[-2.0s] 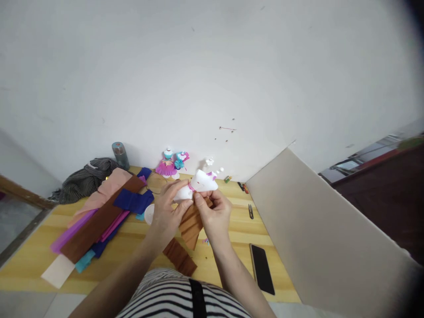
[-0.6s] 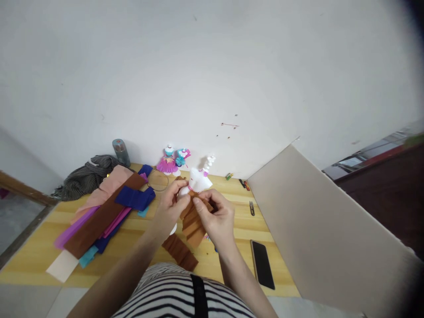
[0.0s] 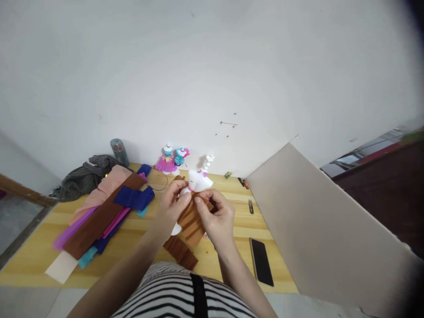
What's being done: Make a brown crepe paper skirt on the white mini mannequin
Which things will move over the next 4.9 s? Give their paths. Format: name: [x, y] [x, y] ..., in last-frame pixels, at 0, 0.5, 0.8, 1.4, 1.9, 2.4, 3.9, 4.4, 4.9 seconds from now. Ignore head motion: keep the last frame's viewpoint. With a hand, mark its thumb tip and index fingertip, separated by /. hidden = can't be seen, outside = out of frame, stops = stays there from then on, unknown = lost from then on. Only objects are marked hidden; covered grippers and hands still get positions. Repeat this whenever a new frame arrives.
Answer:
left hand: [190, 193]/[192, 188] [191, 192]/[190, 188] [190, 192]/[189, 188] [192, 195]/[190, 188] [194, 198]/[190, 190] [193, 196]/[190, 192] [191, 197]/[190, 196] stops
right hand: [198, 198]/[198, 204] [197, 199]/[196, 204] [194, 202]/[191, 204] [198, 199]/[200, 205] [197, 198]/[201, 205] [197, 202]/[202, 206] [192, 199]/[205, 203] [192, 205]/[201, 207] [194, 203]/[194, 209]

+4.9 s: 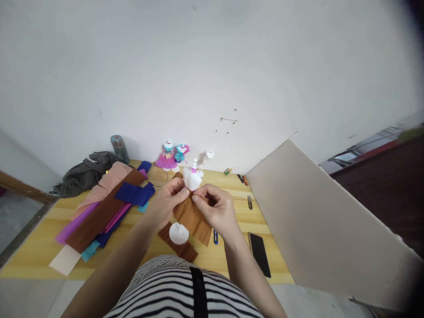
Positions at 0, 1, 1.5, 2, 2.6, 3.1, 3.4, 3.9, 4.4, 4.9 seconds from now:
white mini mannequin: [190, 187] [192, 190] [194, 190] [195, 193] [191, 194] [191, 192] [193, 194] [190, 193] [191, 194] [194, 198]
pleated brown crepe paper sheet: [193, 217] [194, 217] [193, 217] [194, 221] [193, 220] [192, 220] [193, 221] [191, 220] [192, 222] [197, 229]
right hand: [196, 197]/[196, 202] [196, 195]/[202, 200] [193, 195]/[203, 200] [193, 197]/[203, 203] [195, 201]/[199, 205] [196, 202]/[197, 206] [196, 201]/[201, 205] [196, 204]/[199, 207] [195, 203]/[200, 206] [194, 205]/[204, 206]

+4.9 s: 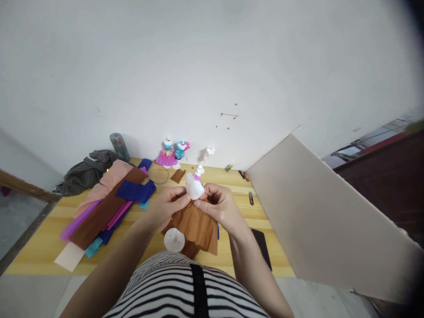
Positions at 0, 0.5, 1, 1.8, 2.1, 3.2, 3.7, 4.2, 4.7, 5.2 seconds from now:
white mini mannequin: [193, 194] [189, 188] [190, 190] [189, 190] [190, 191] [183, 189] [185, 190] stops
pleated brown crepe paper sheet: [197, 225] [189, 216] [193, 221] [190, 218] [193, 219] [190, 219] stops
left hand: [193, 196]/[201, 193] [188, 189]/[195, 190] [189, 191]/[196, 189] [189, 191]/[196, 193] [189, 193]/[197, 193] [184, 191]/[188, 185] [186, 193]/[190, 187] stops
right hand: [193, 201]/[203, 202] [194, 198]/[201, 200] [194, 199]/[195, 202] [189, 195]/[193, 186] [190, 196]/[188, 188] [188, 203]/[195, 204] [189, 202]/[190, 200] [188, 199]/[189, 200] [187, 198]/[192, 200] [188, 195]/[200, 199]

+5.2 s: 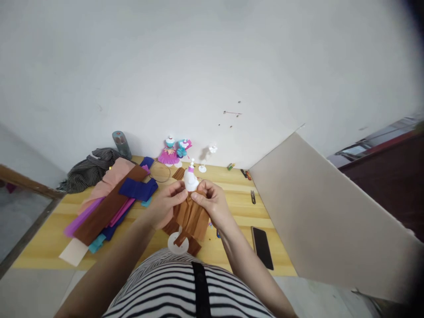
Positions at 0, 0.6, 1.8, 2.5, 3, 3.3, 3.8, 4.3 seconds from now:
right hand: [191, 194]/[203, 197] [194, 193]/[200, 198] [193, 198]/[197, 201] [191, 198]/[201, 201] [197, 189]/[194, 185] [195, 187]/[193, 187] [187, 185]/[191, 184] [194, 184]/[190, 183]

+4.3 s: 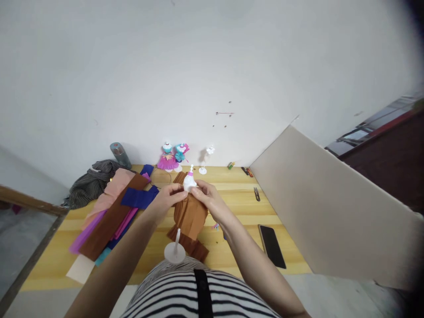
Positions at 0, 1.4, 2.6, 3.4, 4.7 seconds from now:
white mini mannequin: [189, 188] [202, 188] [204, 191] [202, 190] [201, 188]
pleated brown crepe paper sheet: [190, 215] [205, 226] [208, 227] [206, 224] [206, 221]
left hand: [190, 194]/[193, 192] [203, 193]/[207, 186] [205, 197]/[208, 188] [203, 195]/[207, 187] [201, 192]/[205, 186]
right hand: [190, 189]/[188, 188] [203, 199]/[204, 205] [207, 201]/[211, 204] [207, 202]/[212, 206] [206, 199]/[214, 205]

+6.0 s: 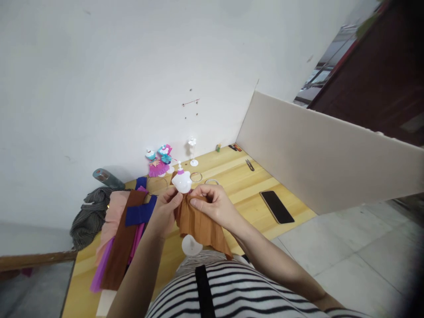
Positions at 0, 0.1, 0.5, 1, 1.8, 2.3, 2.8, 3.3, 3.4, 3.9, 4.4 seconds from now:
left hand: [184, 194]/[188, 184] [184, 194]/[187, 185] [186, 194]/[189, 185] [187, 196]/[189, 186] [184, 195]/[189, 186] [185, 197]/[189, 189] [185, 197]/[189, 188] [186, 194]/[191, 191] [186, 194]/[192, 191] [187, 196]/[194, 196] [182, 194]/[189, 188]
right hand: [190, 201]/[193, 203] [191, 200]/[193, 201] [191, 199]/[195, 202] [191, 198]/[199, 202] [191, 198]/[197, 201] [190, 201]/[196, 203] [189, 199]/[198, 201] [187, 196]/[198, 194] [188, 196]/[195, 192] stops

